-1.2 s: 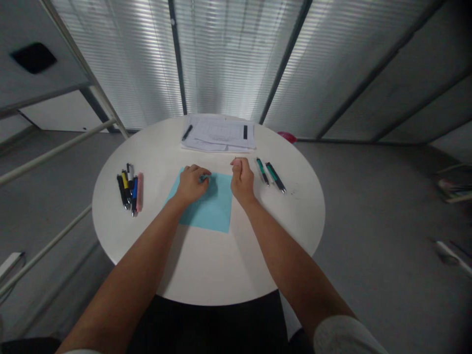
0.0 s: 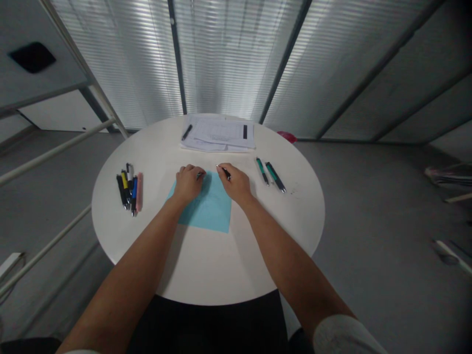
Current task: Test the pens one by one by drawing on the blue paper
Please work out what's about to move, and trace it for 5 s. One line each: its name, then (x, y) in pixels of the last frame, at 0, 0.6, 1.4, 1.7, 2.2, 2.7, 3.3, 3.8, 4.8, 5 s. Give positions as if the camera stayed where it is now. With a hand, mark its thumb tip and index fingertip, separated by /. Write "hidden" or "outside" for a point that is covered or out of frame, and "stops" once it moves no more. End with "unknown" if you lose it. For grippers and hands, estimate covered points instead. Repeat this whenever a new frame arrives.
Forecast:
left hand: (203, 176)/(205, 175) (195, 164)/(196, 161) (209, 167)/(212, 165) (210, 168)/(212, 166) (210, 169)/(211, 167) (209, 168)/(210, 166) (211, 170)/(212, 171) (211, 170)/(212, 174) (213, 172)/(213, 170) (214, 173)/(211, 173)
right hand: (219, 169)/(216, 168) (218, 171)/(214, 169) (220, 170)/(214, 165) (218, 172)/(212, 168) (217, 173)/(211, 168) (216, 173)/(211, 169) (216, 174)/(211, 171) stops

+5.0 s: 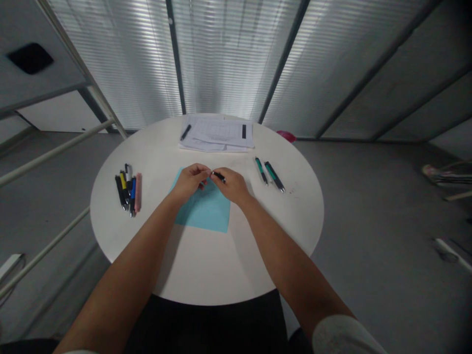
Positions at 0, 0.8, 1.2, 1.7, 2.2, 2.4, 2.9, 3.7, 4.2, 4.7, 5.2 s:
left hand: (212, 173)/(210, 173) (200, 174)/(197, 173) (204, 178)/(205, 180) (202, 179)/(203, 179) (208, 174)/(209, 174) (211, 173)/(211, 172) (208, 171)/(209, 171) (210, 174)/(211, 176) (212, 176)/(212, 177) stops

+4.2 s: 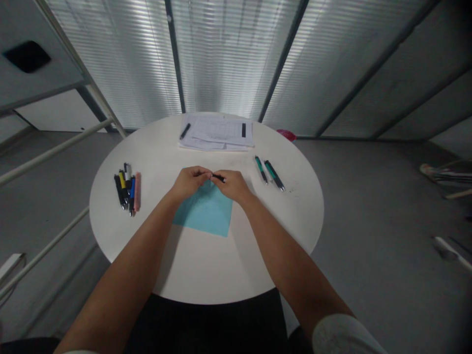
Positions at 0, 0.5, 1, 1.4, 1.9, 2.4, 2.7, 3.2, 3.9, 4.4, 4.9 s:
left hand: (211, 175)/(212, 176) (212, 176)/(212, 177) (213, 178)/(212, 176) (211, 175)/(211, 173) (207, 172)/(207, 171) (207, 170)/(207, 169) (207, 169)/(207, 169) (207, 169)/(207, 167) (205, 167)/(204, 167) stops

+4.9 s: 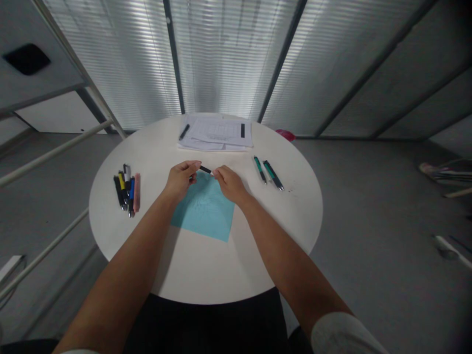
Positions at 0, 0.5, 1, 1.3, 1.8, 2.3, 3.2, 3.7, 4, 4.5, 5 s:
white pen with black grip: (212, 173) (210, 171) (225, 165) (227, 166) (229, 168) (232, 173) (228, 176) (222, 181) (227, 175) (232, 172) (227, 176)
left hand: (202, 165)/(200, 165) (200, 164)/(198, 165) (208, 170)/(206, 168) (207, 175)/(209, 172) (195, 180)/(199, 178) stops
right hand: (213, 172)/(212, 177) (212, 173)/(212, 176) (247, 153)/(232, 159) (250, 153)/(230, 161) (253, 150)/(238, 165) (243, 148)/(234, 162) (214, 178)/(213, 184) (210, 185)/(209, 189) (217, 181)/(216, 188) (224, 177)/(219, 167) (220, 168)/(219, 155)

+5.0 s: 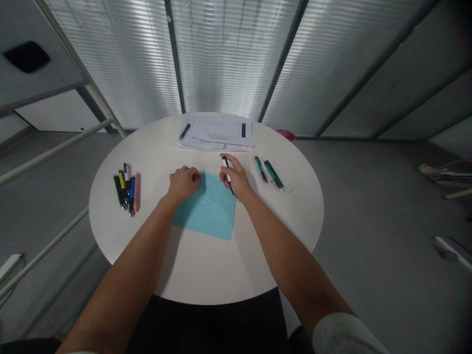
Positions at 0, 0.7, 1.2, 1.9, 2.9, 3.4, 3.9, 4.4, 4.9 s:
white pen with black grip: (229, 176) (240, 162) (242, 162) (253, 165) (264, 179) (264, 177) (262, 173) stops
left hand: (197, 179)/(199, 177) (197, 179)/(199, 177) (197, 179)/(200, 177) (197, 179)/(199, 177) (197, 179)/(199, 177) (196, 179)/(199, 177) (197, 179)/(200, 177) (190, 174)/(192, 172) (163, 171)/(152, 167)
right hand: (222, 168)/(220, 155) (233, 165)/(237, 153) (243, 168)/(244, 150) (253, 168)/(252, 162) (246, 169)/(239, 162) (247, 170)/(247, 160) (230, 174)/(224, 166) (225, 178)/(217, 177) (225, 178)/(218, 177)

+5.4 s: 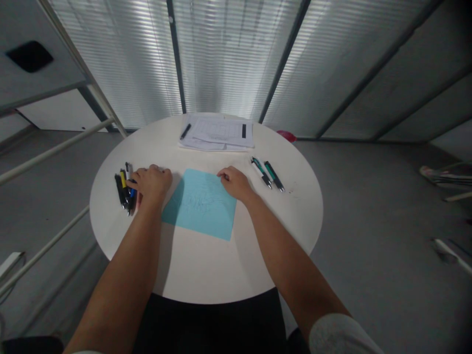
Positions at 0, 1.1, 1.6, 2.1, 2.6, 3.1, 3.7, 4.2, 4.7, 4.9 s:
pink pen: (139, 197) hidden hidden hidden hidden hidden (197, 190) (205, 184) (217, 166) (217, 166)
blue pen with black grip: (133, 197) (138, 196) (138, 197) (141, 192) (141, 190) stops
left hand: (164, 172)/(157, 170) (159, 176)/(158, 168) (158, 176)/(158, 169) (164, 176)/(168, 168) (166, 176)/(170, 168) (167, 174)/(171, 167) (206, 178)/(204, 167) (210, 176)/(210, 172) (203, 166)/(200, 167) (203, 165)/(200, 165)
right hand: (225, 178)/(217, 177) (224, 178)/(218, 177) (224, 178)/(218, 178) (224, 178)/(217, 178) (224, 178)/(217, 177) (224, 178)/(217, 177) (219, 171)/(216, 172) (221, 165)/(220, 168) (236, 157)/(232, 161) (235, 159)/(233, 160)

